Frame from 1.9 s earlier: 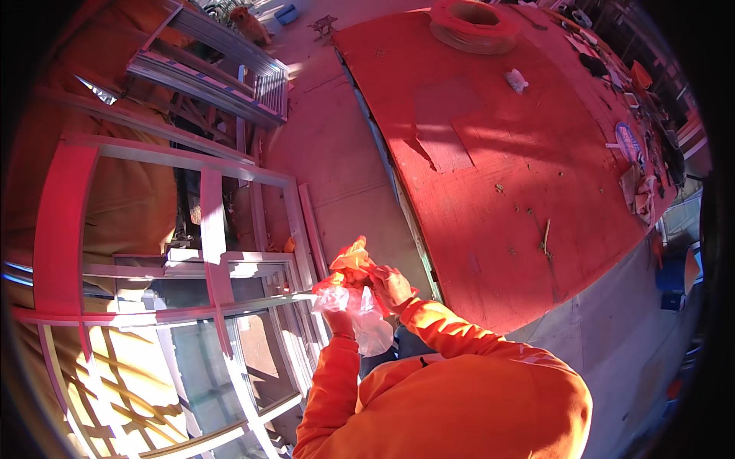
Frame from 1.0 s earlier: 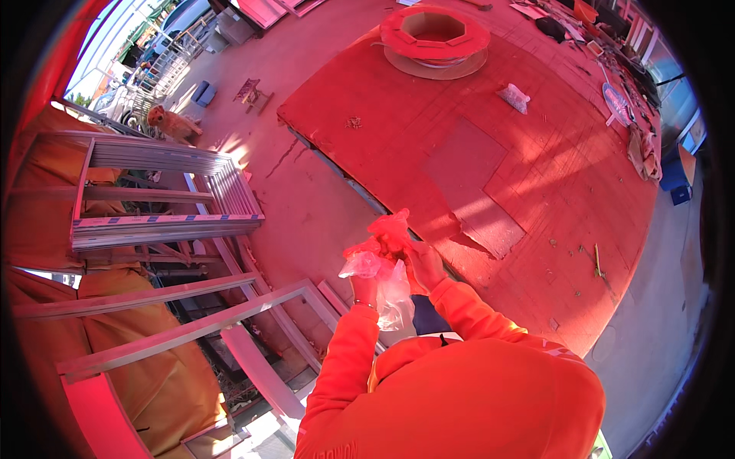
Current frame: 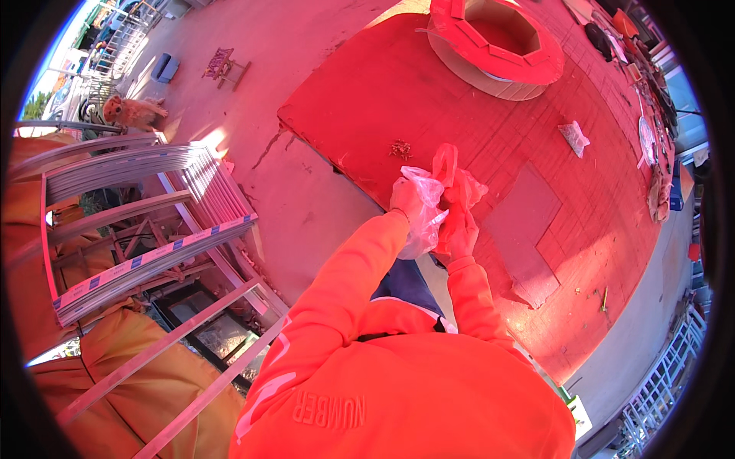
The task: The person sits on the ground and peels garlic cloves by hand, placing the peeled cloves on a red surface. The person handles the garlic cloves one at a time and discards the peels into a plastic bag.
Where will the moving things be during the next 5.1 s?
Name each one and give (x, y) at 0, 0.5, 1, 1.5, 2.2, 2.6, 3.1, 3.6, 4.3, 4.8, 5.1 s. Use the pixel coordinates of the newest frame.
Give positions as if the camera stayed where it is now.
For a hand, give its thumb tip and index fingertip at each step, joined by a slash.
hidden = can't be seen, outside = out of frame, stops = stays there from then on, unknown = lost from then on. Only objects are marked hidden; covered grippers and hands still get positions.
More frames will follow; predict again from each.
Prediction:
clear plastic bag: (423, 213) (335, 219) (249, 242) (244, 288) (213, 237) (196, 209) (184, 189) (184, 197) (183, 205) (197, 155) (221, 146)
folding stool with woven seat: (223, 67) (223, 67) (223, 67) (223, 67) (223, 67) (223, 67) (223, 67) (232, 55) (228, 76) (260, 184) (285, 237)
left hand: (426, 189)/(422, 184) (321, 191)/(326, 183) (235, 227)/(230, 225) (227, 273)/(224, 276) (204, 224)/(205, 232) (190, 199)/(191, 205) (182, 188)/(183, 197) (187, 196)/(190, 206) (183, 192)/(182, 196) (233, 136)/(233, 135) (260, 130)/(260, 129)
right hand: (459, 209)/(453, 201) (482, 221)/(485, 218) (374, 166)/(381, 162) (277, 118)/(284, 125) (218, 100)/(222, 102) (217, 84)/(219, 84) (228, 83)/(240, 83) (243, 63)/(246, 66) (255, 83)/(263, 86) (274, 199)/(286, 208) (289, 255)/(297, 265)

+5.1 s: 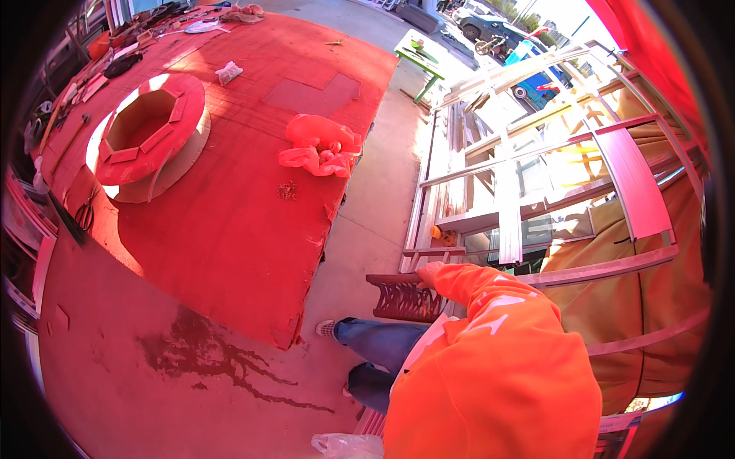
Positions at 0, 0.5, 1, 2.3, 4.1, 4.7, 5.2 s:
clear plastic bag: (349, 446) (337, 418) (332, 366) (308, 353) (349, 266) (347, 259) (340, 268)
folding stool with woven seat: (408, 296) (417, 277) (402, 276) hidden hidden hidden hidden
left hand: (304, 413)/(301, 416) (304, 412)/(303, 415) (324, 383)/(324, 384) (309, 374)/(302, 376) (339, 279)/(331, 273) (358, 267)/(341, 264) (344, 293)/(336, 293)
right hand: (419, 288)/(422, 277) (424, 269)/(427, 268) (404, 266)/(405, 260) (361, 268)/(363, 268) (361, 277)/(354, 279) (342, 259)/(336, 253) (340, 250)/(342, 252)

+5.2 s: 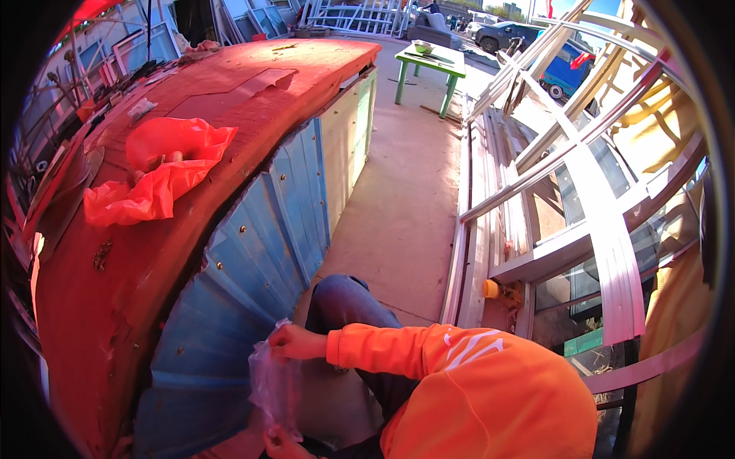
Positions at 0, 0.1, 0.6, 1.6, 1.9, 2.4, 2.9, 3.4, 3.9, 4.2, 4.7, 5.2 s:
red plastic bag of garlic: (161, 169) (161, 169) (161, 169) (161, 169) (161, 169) (161, 169) (161, 169) (142, 190) (145, 175) (144, 170) (157, 146) (156, 144)
clear plastic bag: (274, 384) (275, 382) (280, 388) (287, 387) (282, 389) (299, 381) (301, 390) (301, 392) stops
left hand: (275, 425)/(268, 420) (273, 429)/(269, 424) (273, 441)/(265, 432) (271, 419)/(262, 414) (275, 424)/(270, 424) (283, 425)/(278, 416) stops
right hand: (274, 354)/(280, 357) (276, 348)/(282, 353) (280, 335)/(280, 344) (288, 363)/(282, 354) (299, 365)/(289, 354) (245, 329)/(228, 319) (160, 152)/(162, 145) (124, 233)/(121, 177) (146, 186)/(145, 163) (143, 171)/(143, 160) (140, 144)/(146, 132) (147, 129)/(140, 127)

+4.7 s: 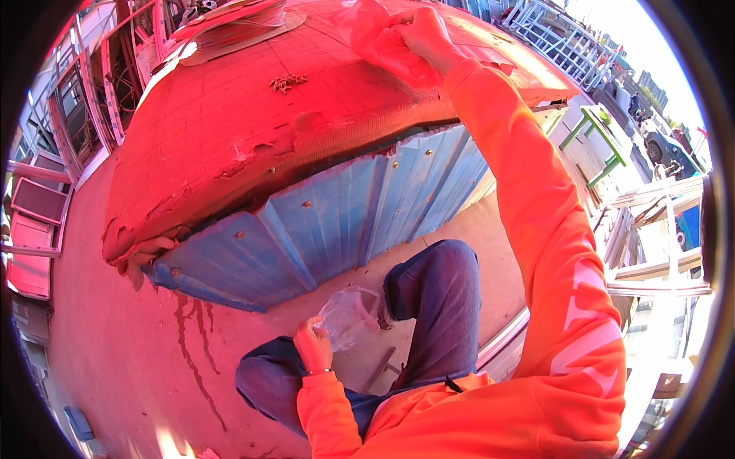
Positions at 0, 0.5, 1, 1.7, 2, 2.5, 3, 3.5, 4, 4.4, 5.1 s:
red plastic bag of garlic: (388, 41) (406, 38) (398, 64) (352, 294) (346, 302) (346, 326) (344, 325) (344, 323) (348, 325) (351, 326) (348, 331)
clear plastic bag: (348, 318) (348, 319) (343, 320) (310, 336) (298, 328) (306, 330) (296, 335) (293, 328) stops
left hand: (318, 331)/(320, 320) (316, 332)/(318, 322) (315, 333)/(315, 322) (285, 343)/(284, 334) (286, 331)/(287, 322) (311, 358)/(303, 353) (306, 359)/(286, 363) (303, 355)/(283, 357) (313, 341)/(306, 333) (320, 335)/(316, 324) (324, 345)/(322, 338)
right hand: (383, 29)/(390, 24) (417, 23)/(410, 16) (435, 45)/(425, 32) (371, 292)/(364, 287) (346, 305)/(341, 304) (354, 324)/(352, 322) (347, 329)/(348, 327) (310, 355)/(299, 349) (326, 350)/(323, 347) (365, 321)/(367, 316) (351, 304)/(346, 298)

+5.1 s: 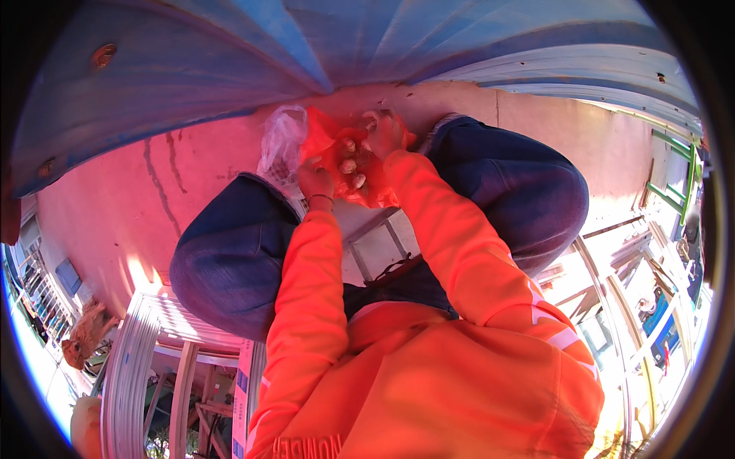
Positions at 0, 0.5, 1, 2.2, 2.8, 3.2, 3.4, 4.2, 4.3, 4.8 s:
red plastic bag of garlic: (351, 158) (353, 153) (353, 153) (352, 153) (357, 152) (353, 152) (351, 158) (361, 154) (365, 155) (357, 179)
garlic bulb: (369, 122) (363, 144) (360, 155) hidden hidden hidden hidden hidden hidden hidden
left hand: (315, 168)/(316, 158) (348, 145)/(350, 143) (353, 158)/(352, 149) (350, 168)/(347, 158) (371, 177)/(368, 164) (377, 173)/(369, 166) (371, 165)/(348, 149) (339, 107)/(333, 113) (352, 111)/(345, 117) (361, 166)/(354, 166)
right hand: (370, 128)/(365, 118) (356, 147)/(352, 138) (357, 154)/(357, 149) (355, 168)/(340, 144) (357, 167)/(357, 142) (367, 135)/(377, 120) (377, 125)/(390, 115) (365, 183)/(369, 153) (362, 206)/(362, 179) (372, 205)/(374, 183)

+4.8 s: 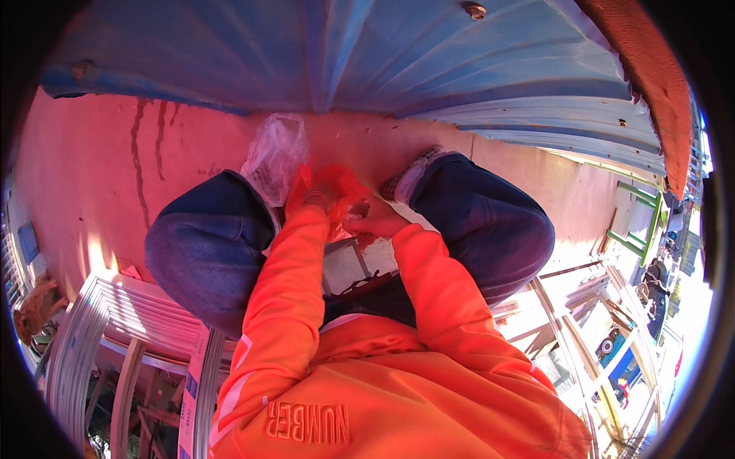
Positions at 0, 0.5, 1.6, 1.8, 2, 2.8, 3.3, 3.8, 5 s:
red plastic bag of garlic: (335, 197) (322, 206) (340, 209) (344, 207) (342, 210) (346, 196) (342, 192) (348, 195) (348, 195)
left hand: (338, 188)/(332, 187) (323, 194)/(316, 183) (322, 197)/(317, 192) (321, 204)/(319, 200) (316, 215)/(311, 211) (318, 207)/(310, 199) (319, 205)/(314, 201) (324, 182)/(326, 176) (336, 208)/(331, 187)
right hand: (349, 221)/(353, 202) (324, 163)/(321, 171) (357, 187)/(363, 177) (358, 184)/(357, 181) (363, 182)/(363, 176) (360, 188)/(361, 188) (329, 201)/(331, 195) (335, 181)/(337, 171) (348, 197)/(352, 196)

